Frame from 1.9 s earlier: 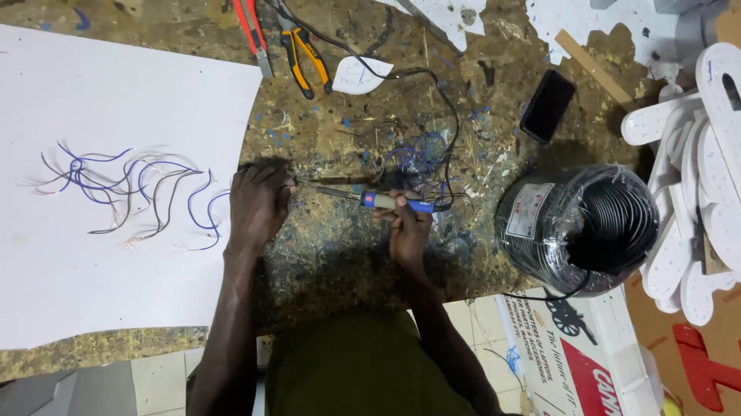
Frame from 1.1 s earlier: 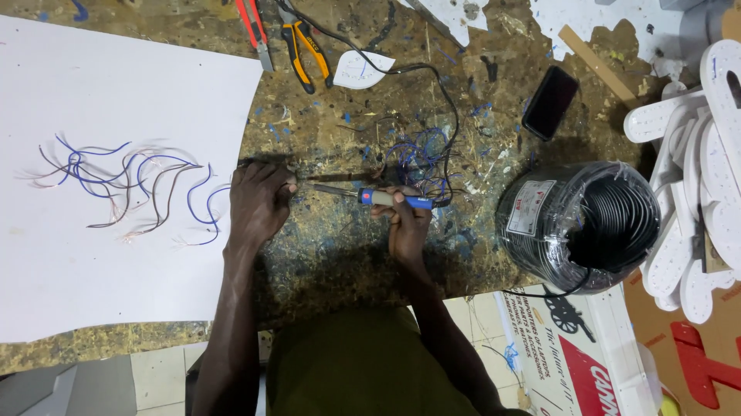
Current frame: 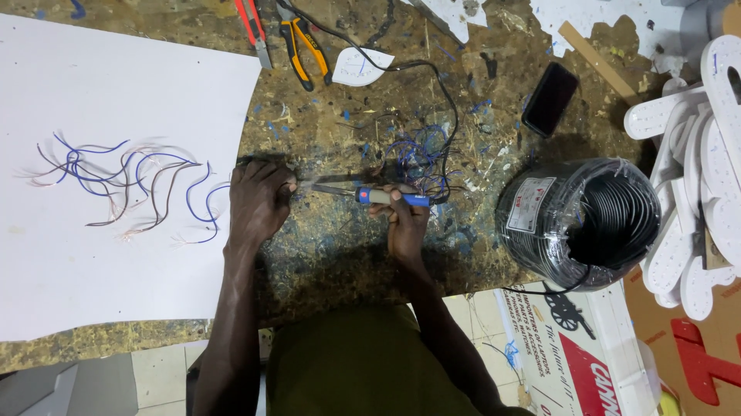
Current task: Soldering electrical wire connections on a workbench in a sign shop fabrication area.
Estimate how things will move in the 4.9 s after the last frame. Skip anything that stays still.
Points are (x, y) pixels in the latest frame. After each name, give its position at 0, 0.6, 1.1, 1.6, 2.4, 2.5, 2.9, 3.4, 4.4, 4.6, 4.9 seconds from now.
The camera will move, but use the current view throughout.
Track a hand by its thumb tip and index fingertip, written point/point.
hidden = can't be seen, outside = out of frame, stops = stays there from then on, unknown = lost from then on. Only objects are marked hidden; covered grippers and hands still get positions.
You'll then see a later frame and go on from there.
soldering iron with blue and grey handle: (370, 195) (379, 191) (381, 193) (394, 192) (454, 184) (450, 180) (419, 178) (380, 197) (375, 196) stops
short brown wire: (298, 183) (252, 189) (216, 201) (207, 209) (198, 207) stops
short brown wire: hidden hidden hidden hidden (348, 118) (319, 107) (266, 163) (291, 184) stops
left hand: (297, 185)/(293, 185) (252, 185)/(249, 186) (214, 186)/(211, 188) (198, 173)/(190, 167) (347, 115)/(344, 120) (316, 102)/(317, 104) (264, 160)/(254, 161) (297, 188)/(298, 185) (295, 181)/(292, 180) stops
right hand: (396, 192)/(386, 189) (404, 190)/(395, 187) (407, 190)/(399, 187) (422, 190)/(410, 186) (486, 190)/(476, 181) (483, 186)/(472, 179) (451, 179)/(438, 174) (407, 195)/(398, 191) (402, 195)/(392, 190) stops

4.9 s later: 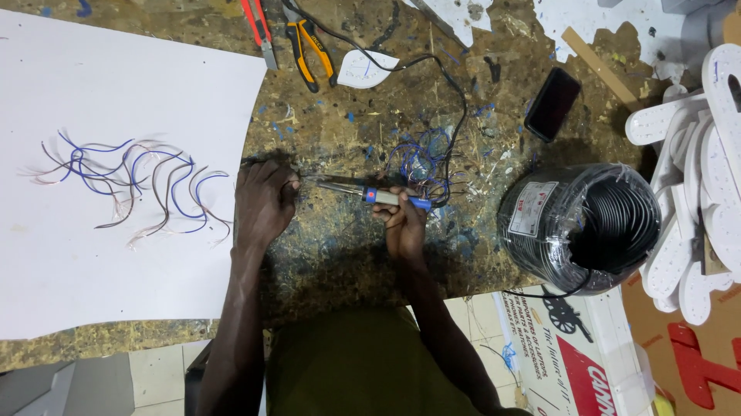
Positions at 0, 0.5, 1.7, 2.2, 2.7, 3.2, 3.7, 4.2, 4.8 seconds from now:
soldering iron with blue and grey handle: (376, 195) (375, 196) (378, 194) (382, 194) (384, 196) (442, 183) (487, 171) (501, 172) (473, 162)
short brown wire: (299, 180) (297, 182) (289, 183) (273, 201) (218, 185) (196, 180) hidden hidden hidden
short brown wire: hidden hidden hidden hidden hidden hidden hidden (453, 112) (314, 88)
left hand: (296, 180)/(294, 184) (295, 180)/(293, 183) (293, 181)/(291, 183) (275, 200)/(273, 201) (221, 187)/(223, 185) (183, 187)/(197, 171) (391, 153)/(391, 150) (457, 102)/(455, 100) (300, 77)/(303, 75)
right hand: (403, 195)/(392, 191) (403, 196)/(393, 191) (406, 194)/(395, 189) (410, 194)/(399, 188) (412, 195)/(401, 190) (464, 188)/(459, 181) (515, 188)/(506, 180) (528, 191)/(519, 181) (501, 180)/(493, 167)

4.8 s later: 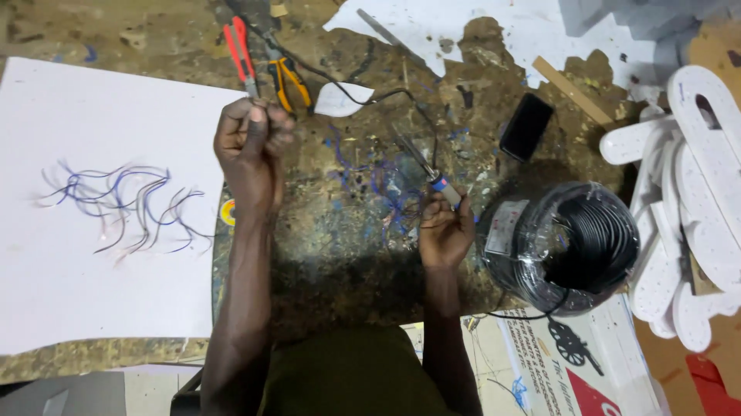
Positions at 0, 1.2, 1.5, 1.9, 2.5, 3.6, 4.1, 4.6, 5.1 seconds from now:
soldering iron with blue and grey handle: (440, 185) (345, 214) (343, 214) (343, 213) (344, 214) (344, 215) (351, 212) (353, 212) (358, 212)
short brown wire: (269, 118) (269, 199) (270, 199) (271, 200) (271, 202) (269, 202) (257, 206) (229, 215) (186, 210)
left hand: (253, 109)/(258, 107) (269, 199)/(266, 201) (269, 199)/(268, 200) (268, 198)/(268, 200) (270, 201)/(262, 203) (269, 200)/(268, 202) (262, 204)/(263, 203) (230, 213)/(232, 213) (178, 205)/(182, 201)
right hand: (468, 201)/(460, 189) (370, 212)/(362, 210) (367, 213)/(359, 210) (367, 214)/(360, 211) (368, 214)/(361, 210) (369, 213)/(361, 210) (376, 212)/(368, 207) (379, 212)/(370, 207) (386, 213)/(374, 207)

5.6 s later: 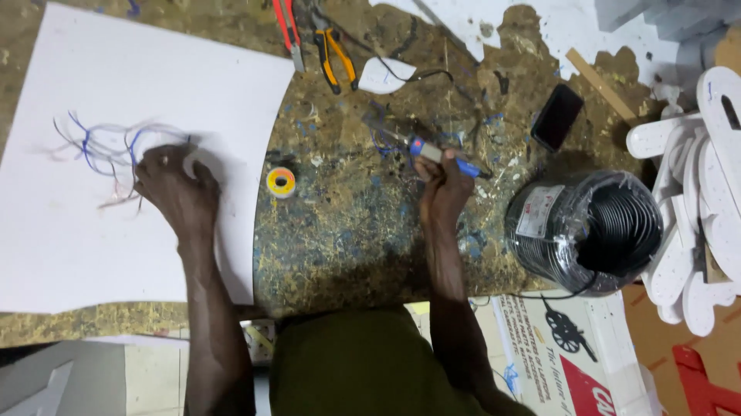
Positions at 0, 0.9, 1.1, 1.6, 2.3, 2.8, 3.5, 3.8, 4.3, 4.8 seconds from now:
soldering iron with blue and grey handle: (423, 148) (478, 174) (487, 167) (469, 174) (405, 166) (391, 162) (357, 152) (355, 158) (443, 123) (469, 144)
yellow solder spool: (280, 181) (280, 181) (280, 181) (280, 181) (280, 181) (305, 193) (291, 188) (275, 172) (269, 167) (277, 155)
short blue wire: (390, 122) (413, 108) (426, 109) (330, 154) (322, 206) (289, 211) hidden hidden hidden hidden
left hand: (196, 167)/(188, 152) (420, 113)/(412, 114) (422, 94)/(418, 93) (322, 153)/(329, 152) (319, 203)/(322, 202) (310, 204)/(300, 183) (312, 189)/(299, 186) (269, 170)/(274, 175) (282, 164)/(269, 172) (292, 154)/(269, 152)
right hand: (449, 153)/(441, 149) (502, 187)/(493, 179) (511, 183)/(504, 173) (495, 185)/(485, 175) (437, 174)/(424, 165) (424, 172)/(413, 172) (330, 194)/(321, 191) (329, 197)/(322, 199) (385, 159)/(385, 145) (410, 158)/(416, 156)

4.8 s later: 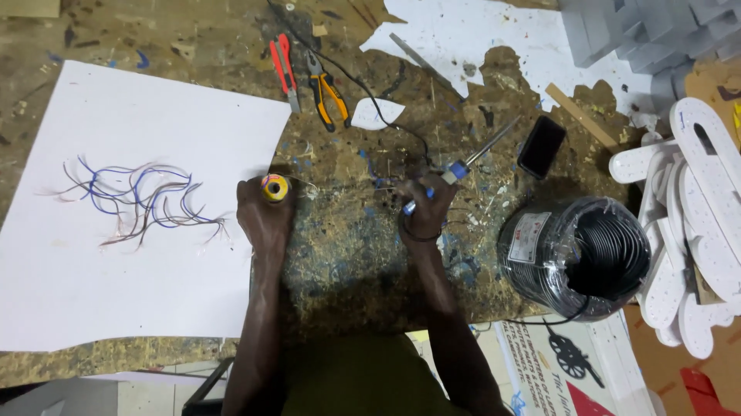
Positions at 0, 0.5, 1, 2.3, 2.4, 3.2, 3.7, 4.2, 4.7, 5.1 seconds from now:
soldering iron with blue and grey handle: (455, 173) (423, 171) (386, 169) (386, 189) (382, 193) (384, 200) (426, 227) (415, 227) stops
yellow solder spool: (274, 187) (289, 189) stops
short blue wire: hidden hidden (332, 235) (312, 250) (315, 250) (318, 238) (323, 223) stops
left hand: (288, 187)/(267, 185) (303, 194)/(275, 169) (348, 213)/(351, 210) (319, 238)/(309, 231) (324, 238)/(317, 234) (319, 236)/(324, 234) (317, 220)/(320, 224) stops
right hand: (400, 188)/(406, 186) (379, 192)/(377, 191) (356, 206)/(351, 202) (359, 224)/(350, 218) (350, 235)/(342, 225) (361, 238)/(355, 227) (468, 224)/(449, 225) (453, 223)/(436, 223) stops

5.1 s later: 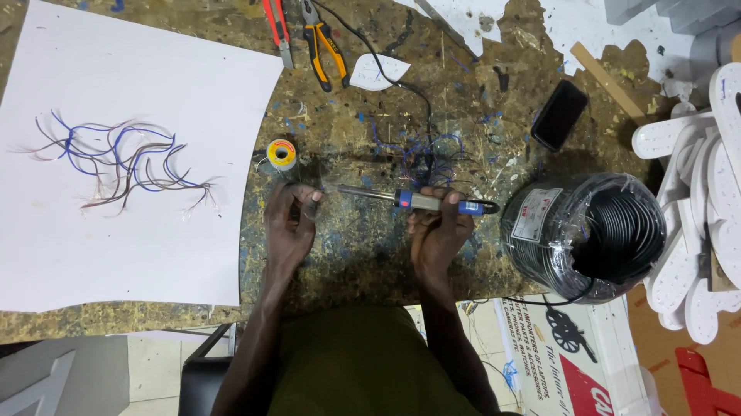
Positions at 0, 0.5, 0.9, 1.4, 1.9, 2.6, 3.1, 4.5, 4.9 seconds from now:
soldering iron with blue and grey handle: (411, 200) (411, 198) (411, 199) (414, 197) (412, 197) (456, 173) (481, 182) (404, 162) (435, 157)
short blue wire: (318, 193) (318, 191) (320, 191) (317, 192) (224, 170) (243, 207) stops
short blue wire: hidden hidden hidden hidden hidden hidden (400, 143) (352, 177) (267, 179)
left hand: (310, 187)/(315, 192) (312, 186)/(314, 192) (316, 186)/(316, 193) (313, 186)/(314, 192) (222, 170)/(220, 171) (352, 167)/(359, 164) (385, 119)/(375, 116) (331, 162)/(329, 159) (231, 150)/(226, 151)
right hand: (454, 198)/(434, 197) (454, 197)/(434, 196) (455, 197)/(435, 197) (458, 195)/(438, 194) (457, 194)/(435, 193) (490, 180)/(478, 175) (512, 193)/(502, 189) (382, 202)/(382, 194) (415, 183)/(413, 184)

